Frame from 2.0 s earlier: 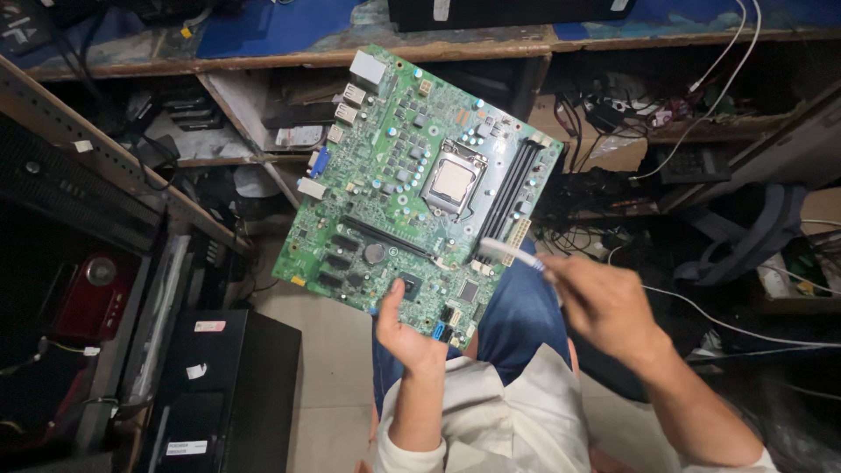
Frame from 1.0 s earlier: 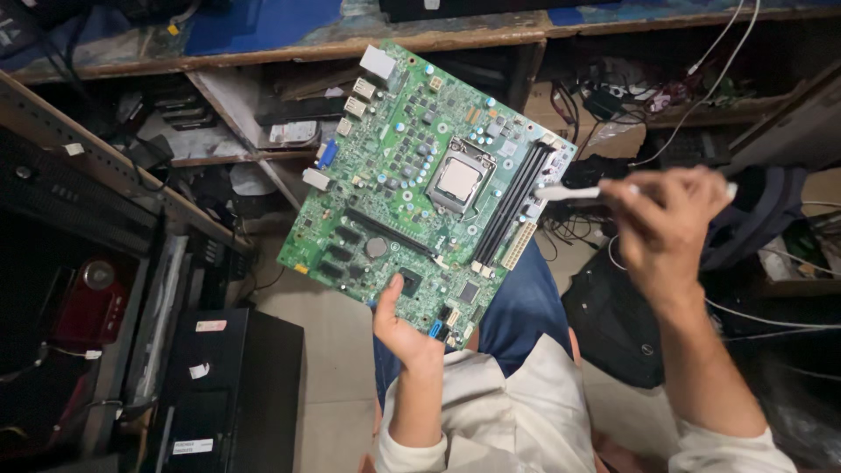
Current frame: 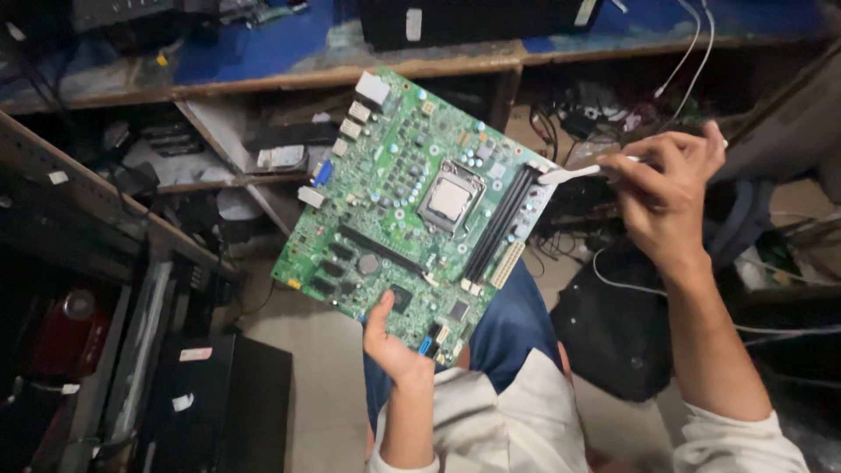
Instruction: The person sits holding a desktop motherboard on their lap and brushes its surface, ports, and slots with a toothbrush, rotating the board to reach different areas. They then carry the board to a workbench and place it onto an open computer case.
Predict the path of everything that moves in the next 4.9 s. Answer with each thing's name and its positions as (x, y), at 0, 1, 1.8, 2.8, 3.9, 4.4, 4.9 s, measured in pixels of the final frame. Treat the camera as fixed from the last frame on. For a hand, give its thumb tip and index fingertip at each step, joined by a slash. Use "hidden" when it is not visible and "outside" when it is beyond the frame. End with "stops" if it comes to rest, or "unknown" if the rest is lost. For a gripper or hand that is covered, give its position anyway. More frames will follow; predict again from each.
green desktop motherboard: (413, 221) (409, 217) (400, 217) (391, 216) stops
white toothbrush: (631, 160) (627, 173) (559, 227) (528, 240) (542, 215) (537, 226) (526, 244)
right hand: (613, 176)/(603, 167) (610, 184)/(604, 169) (551, 229)/(554, 190) (528, 229)/(529, 188) (530, 212)/(543, 168) (528, 223)/(537, 179) (522, 237)/(526, 197)

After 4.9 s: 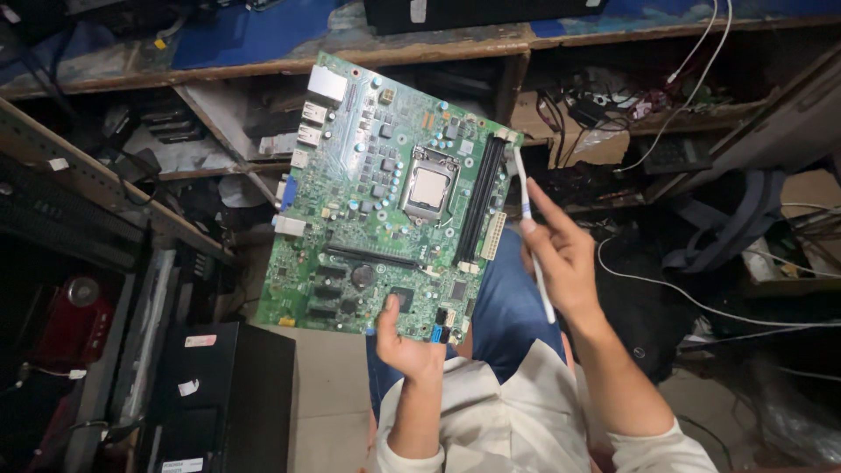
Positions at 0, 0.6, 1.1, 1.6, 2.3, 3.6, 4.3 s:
green desktop motherboard: (390, 206) (392, 209) (399, 211) (398, 211) (410, 207) (397, 208) (400, 208)
white toothbrush: (531, 234) (526, 257) (530, 258) (534, 274) (544, 259) (534, 261) (546, 221)
left hand: (389, 303)/(392, 270) (399, 316)/(397, 285) (406, 321)/(400, 290) (403, 321)/(395, 292) (411, 321)/(406, 286) (384, 306)/(384, 271) (388, 302)/(381, 269)
right hand: (526, 227)/(532, 186) (524, 246)/(518, 206) (525, 250)/(523, 208) (527, 273)/(534, 227) (536, 257)/(548, 212) (527, 259)/(537, 215) (537, 218)/(548, 173)

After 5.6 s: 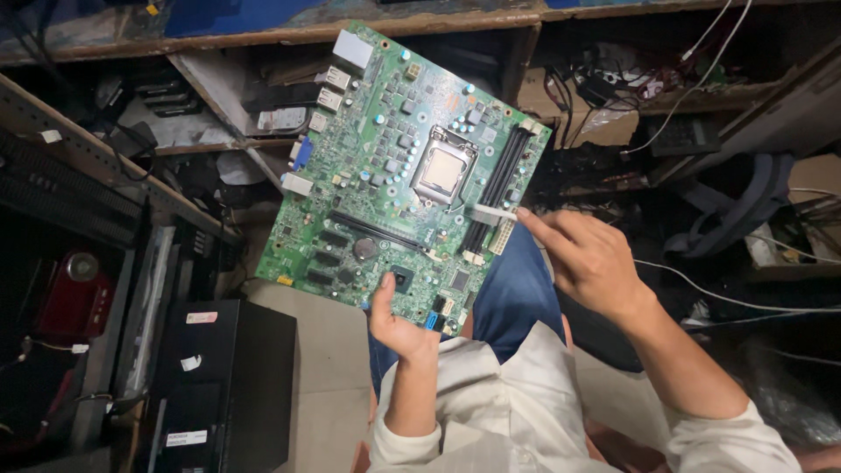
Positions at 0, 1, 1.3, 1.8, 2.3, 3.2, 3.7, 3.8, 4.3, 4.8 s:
white toothbrush: (552, 229) (616, 166) (610, 173) (604, 182) (542, 247) (607, 175) (582, 208) (548, 236) (572, 225) (575, 220)
right hand: (555, 251)/(522, 211) (594, 182)/(578, 158) (597, 191)/(578, 165) (595, 192)/(576, 165) (543, 261)/(518, 232) (593, 186)/(578, 164) (576, 198)/(578, 181) (547, 236)/(544, 217) (563, 216)/(568, 176) (571, 206)/(576, 165)

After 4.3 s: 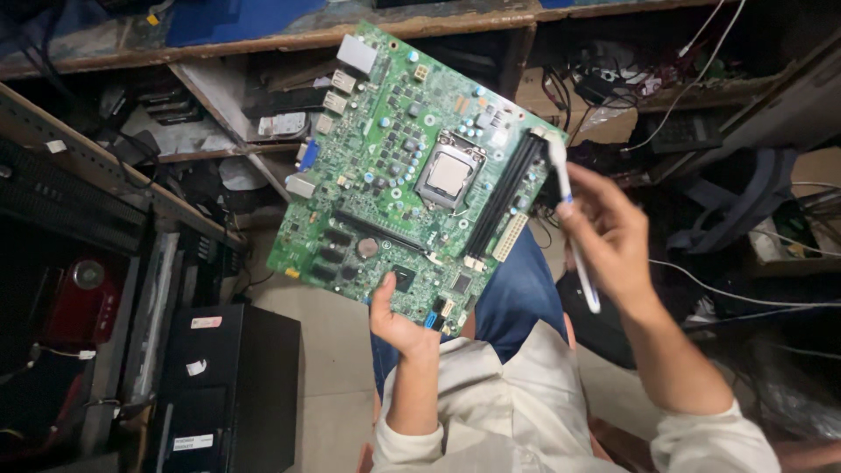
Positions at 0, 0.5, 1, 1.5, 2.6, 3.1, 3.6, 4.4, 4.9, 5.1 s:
green desktop motherboard: (414, 183) (419, 179) (427, 181) (429, 181) (442, 186) (431, 188) (439, 186) (425, 184) (452, 189) (438, 186)
white toothbrush: (573, 223) (575, 218) (631, 139) (623, 135) (600, 167) (576, 186) (573, 185) (555, 232) (524, 231) (542, 221)
left hand: (386, 278)/(387, 247) (393, 281)/(394, 248) (396, 279)/(391, 249) (400, 281)/(393, 251) (415, 279)/(403, 247) (413, 280)/(401, 249) (418, 280)/(406, 250) (406, 278)/(398, 249) (425, 277)/(410, 249) (415, 273)/(403, 247)
right hand: (563, 215)/(568, 174) (572, 204)/(576, 164) (615, 144)/(608, 130) (601, 142)/(598, 121) (571, 175)/(564, 150) (555, 191)/(546, 166) (551, 189)/(546, 165) (536, 238)/(523, 214) (509, 246)/(493, 220) (528, 236)/(511, 211)

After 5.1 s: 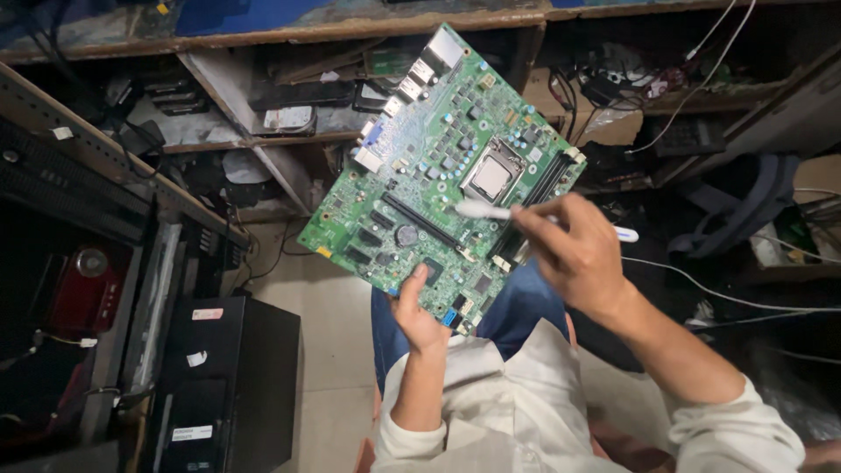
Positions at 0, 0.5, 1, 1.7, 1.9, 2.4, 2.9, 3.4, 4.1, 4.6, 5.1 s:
green desktop motherboard: (443, 184) (457, 186) (468, 184) (482, 192) (480, 192) (491, 197) (489, 195) (491, 193) (477, 192) (483, 201) (480, 202)
white toothbrush: (547, 221) (575, 169) (542, 180) (555, 152) (543, 174) (546, 149) (569, 133) (592, 124) (586, 156) (611, 125) (606, 123)
left hand: (418, 270)/(406, 243) (430, 275)/(416, 244) (437, 272)/(425, 243) (451, 278)/(440, 250) (450, 277)/(438, 247) (454, 279)/(447, 253) (453, 281)/(451, 259) (455, 278)/(456, 255) (439, 277)/(426, 246) stops
right hand: (532, 235)/(516, 209) (549, 168)/(549, 146) (527, 189)/(515, 163) (535, 160)/(536, 138) (530, 180)/(523, 155) (541, 174)/(514, 147) (550, 141)/(549, 117) (581, 124)/(588, 106) (567, 157)/(570, 137) (599, 119)/(605, 103) (592, 122)/(598, 99)

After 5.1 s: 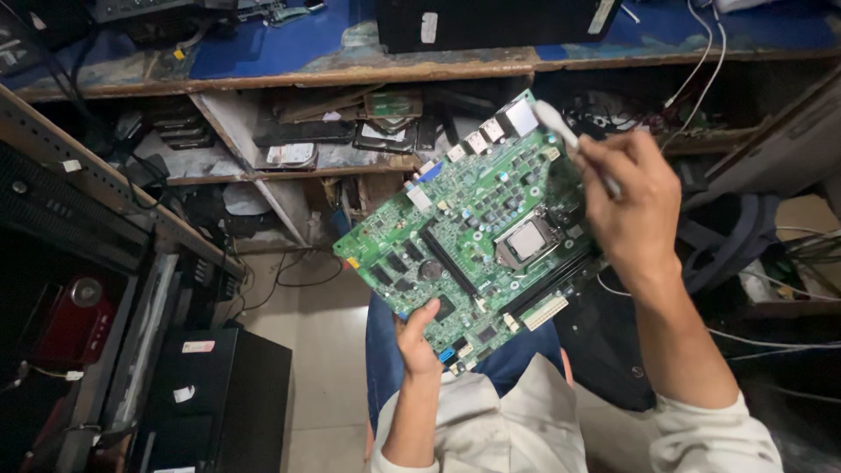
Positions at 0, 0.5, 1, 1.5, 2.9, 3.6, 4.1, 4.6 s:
green desktop motherboard: (476, 235) (472, 229) (471, 230) (475, 229) (461, 224) (454, 222) (449, 224) (442, 224)
white toothbrush: (594, 163) (548, 200) (571, 181) (568, 206) (560, 237) (590, 211) (586, 208) (602, 213)
left hand: (432, 305)/(424, 272) (435, 306)/(418, 273) (434, 306)/(423, 273) (436, 305)/(423, 273) (424, 308)/(410, 273) (420, 305)/(408, 273) (417, 305)/(406, 273) (411, 308)/(397, 276)
right hand: (581, 161)/(586, 141) (539, 204)/(538, 183) (560, 182)/(560, 163) (552, 213)/(550, 191) (548, 233)/(543, 213) (574, 210)/(569, 188) (567, 207)/(566, 187) (584, 205)/(586, 187)

